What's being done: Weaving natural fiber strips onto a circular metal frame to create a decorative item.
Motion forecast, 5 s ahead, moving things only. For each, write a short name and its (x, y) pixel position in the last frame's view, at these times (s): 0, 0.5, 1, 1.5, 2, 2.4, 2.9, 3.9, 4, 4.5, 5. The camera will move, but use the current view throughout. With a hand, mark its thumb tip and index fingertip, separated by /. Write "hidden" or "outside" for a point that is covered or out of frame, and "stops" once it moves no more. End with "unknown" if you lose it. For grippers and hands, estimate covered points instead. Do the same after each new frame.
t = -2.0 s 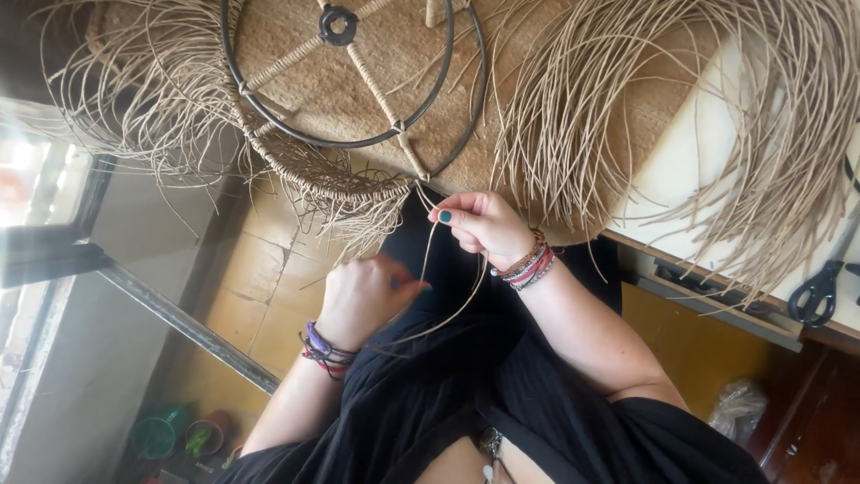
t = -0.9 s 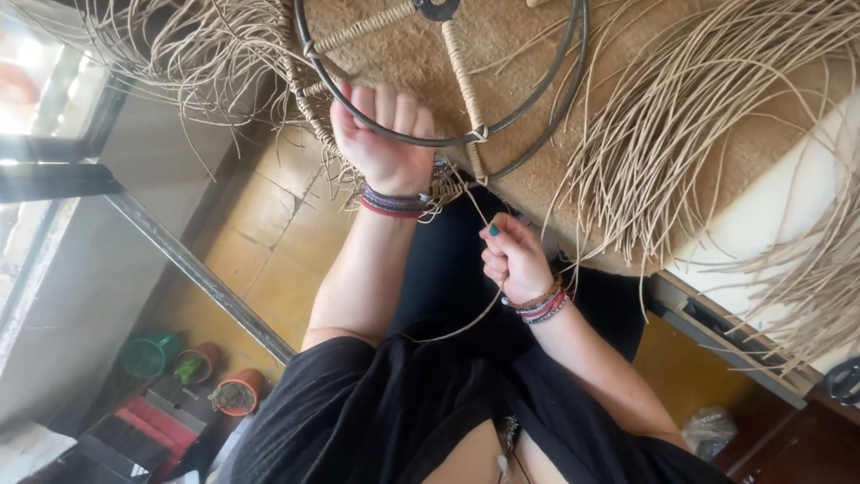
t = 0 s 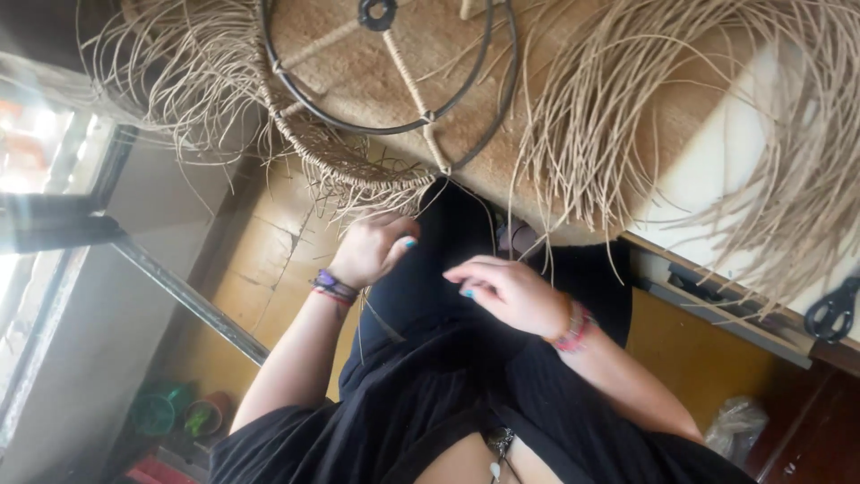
tan fiber strand: hidden hidden (642, 214) (631, 305) (612, 319) (598, 315) (589, 284) (518, 306) (491, 268) (465, 260) (452, 209)
left hand: (412, 239)/(413, 237) (604, 78)/(586, 49) (629, 121)/(619, 120) (530, 149)/(546, 166) (590, 177)/(623, 167) (608, 200)/(637, 185) (501, 129)/(524, 143) (453, 222)/(446, 178) (457, 226)/(437, 178) (469, 225)/(434, 186) (458, 254)/(455, 257)
right hand: (473, 287)/(449, 276) (644, 203)/(633, 197) (630, 215)/(677, 177) (711, 286)/(689, 291) (649, 302)/(626, 302) (613, 294)/(589, 301) (616, 291)/(594, 289) (525, 212)/(505, 196) (477, 178)/(468, 163) (439, 179)/(443, 183) (461, 221)/(447, 216)

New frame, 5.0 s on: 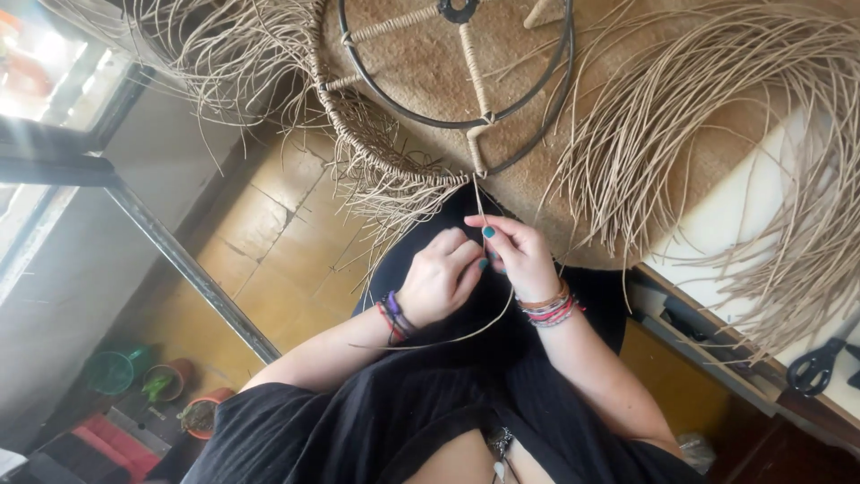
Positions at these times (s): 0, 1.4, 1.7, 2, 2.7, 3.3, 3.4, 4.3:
tan fiber strand: (481, 215) (480, 195) (482, 198) (483, 198) hidden hidden hidden hidden
left hand: (483, 260)/(478, 262) (388, 130)/(398, 166) (377, 114)/(385, 147) (371, 152)/(393, 182) (452, 240)/(449, 236) (633, 282)/(625, 283) (635, 274)/(622, 276) (516, 165)/(527, 190)
right hand: (485, 228)/(471, 221) (491, 212)/(491, 214) (492, 218)/(497, 226) (490, 217)/(488, 214) (573, 303)/(553, 296) (740, 106)/(748, 97) (745, 105)/(746, 98) (782, 360)/(760, 340)

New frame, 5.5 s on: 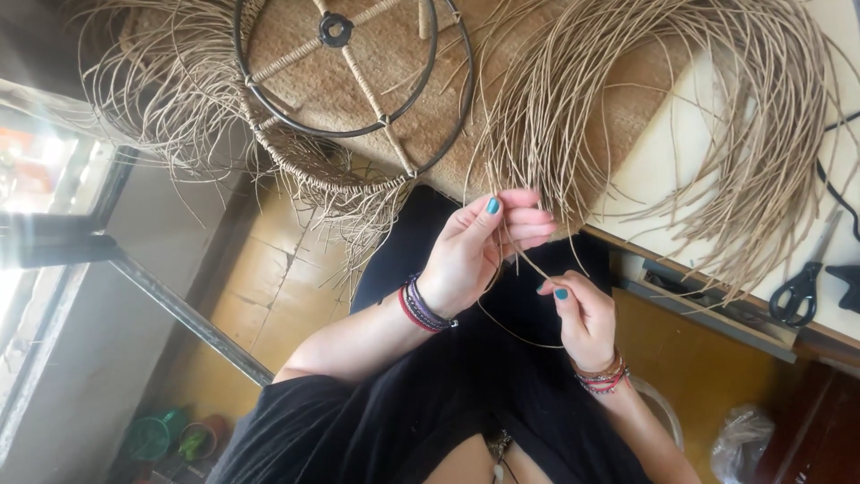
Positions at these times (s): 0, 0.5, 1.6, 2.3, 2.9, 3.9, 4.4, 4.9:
tan fiber strand: (537, 342) (510, 256) (426, 265) (425, 258) (424, 221) (402, 190) (415, 189) (407, 196)
left hand: (496, 200)/(534, 195) (378, 145)/(398, 149) (423, 237)/(405, 186) (435, 222)/(412, 193) (406, 220)/(416, 219) (361, 201)/(398, 211) (294, 122)/(310, 151) (348, 205)/(351, 231)
right hand: (559, 282)/(536, 287) (573, 306)/(557, 314) (419, 180)/(407, 170) (408, 181)/(413, 185) (426, 233)/(424, 222) (424, 210)/(411, 209) (444, 212)/(440, 212) (427, 225)/(410, 221)

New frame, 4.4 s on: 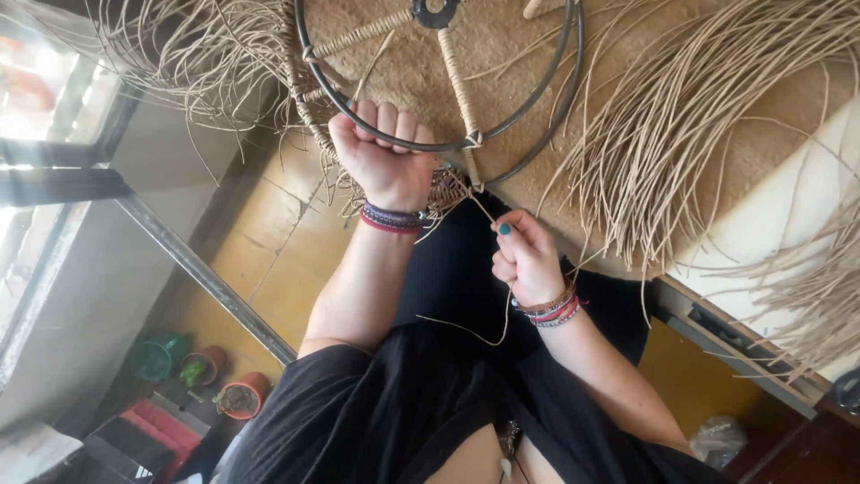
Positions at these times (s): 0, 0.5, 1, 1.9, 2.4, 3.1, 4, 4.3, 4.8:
tan fiber strand: (484, 210) (471, 213) (466, 255) (493, 257) (495, 252) (434, 226) hidden hidden hidden
tan fiber strand: hidden hidden hidden hidden hidden hidden hidden (833, 48) outside
left hand: (353, 107)/(366, 143) (405, 221)/(402, 248) (476, 248)/(455, 253) (473, 211)/(461, 192) (461, 203)/(451, 191) (388, 227)/(360, 200) (644, 258)/(669, 255) (676, 248)/(691, 242) (724, 202)/(755, 189)
right hand: (502, 226)/(497, 225) (477, 234)/(460, 227) (446, 271)/(456, 239) (489, 187)/(494, 183) (487, 187)/(493, 182) (490, 191)/(492, 186) (785, 92)/(778, 74) (836, 62)/(823, 55) outside/(808, 226)

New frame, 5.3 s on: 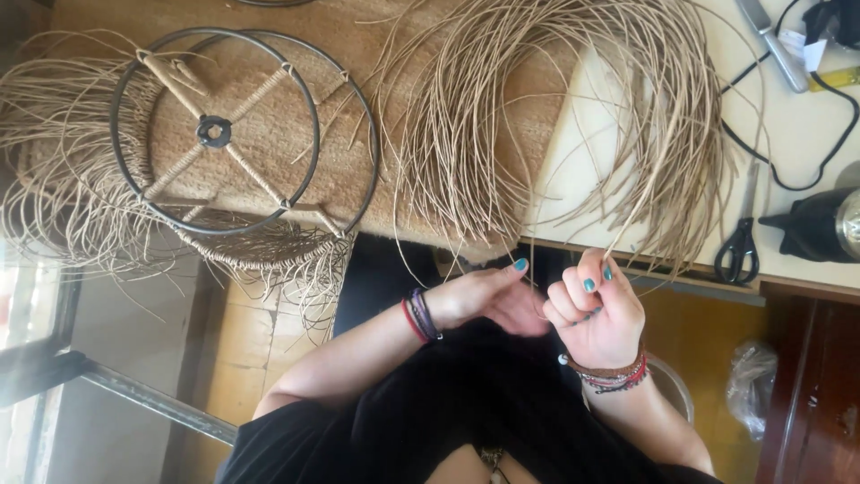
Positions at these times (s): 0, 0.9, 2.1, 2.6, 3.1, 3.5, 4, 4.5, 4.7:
tan fiber strand: (611, 250) (479, 289) (436, 318) (436, 304) (417, 335) (361, 296) (352, 302) (340, 266) (332, 270)
left hand: (528, 260)/(542, 313) (464, 252)/(484, 240) (369, 235)/(391, 238) (339, 237)/(359, 238) (368, 276)/(340, 240) (384, 265)/(352, 240) (361, 260)/(359, 257) (329, 249)/(333, 248) (322, 237)/(313, 224)
right hand: (603, 269)/(591, 290) (495, 294)/(478, 309) (475, 328)/(461, 334) (477, 313)/(477, 322) (407, 266)/(382, 257) (324, 240)/(316, 240) (334, 257)/(311, 220) (363, 263)/(354, 259) (356, 265)/(346, 264)

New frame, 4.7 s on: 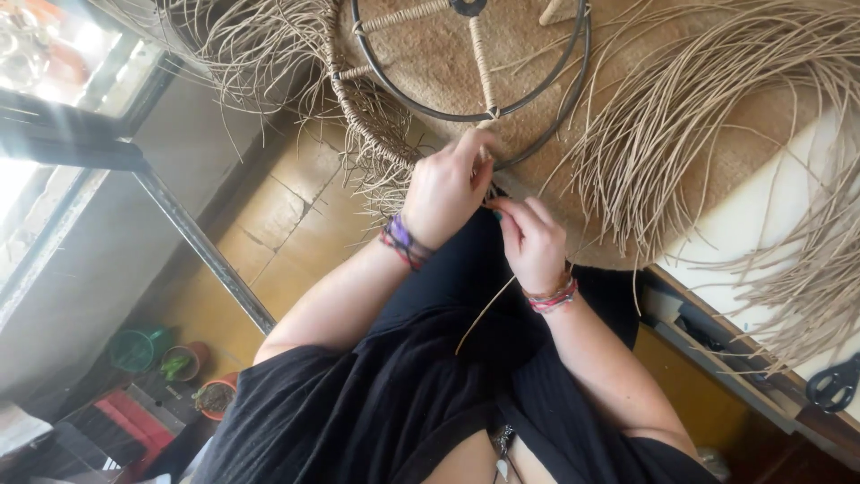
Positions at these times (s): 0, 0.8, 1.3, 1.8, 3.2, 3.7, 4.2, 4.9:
tan fiber strand: (492, 200) (487, 180) (491, 170) (479, 194) (475, 216) stops
left hand: (489, 162)/(494, 145) (413, 131)/(420, 167) (382, 87)/(397, 121) (477, 231)/(466, 265) (441, 172)/(431, 163) (476, 180)/(470, 168) (452, 175)/(449, 167) (463, 179)/(462, 166)
right hand: (499, 207)/(490, 201) (497, 203)/(493, 207) (501, 211)/(498, 217) (478, 219)/(461, 211) (501, 168)/(501, 162) stops

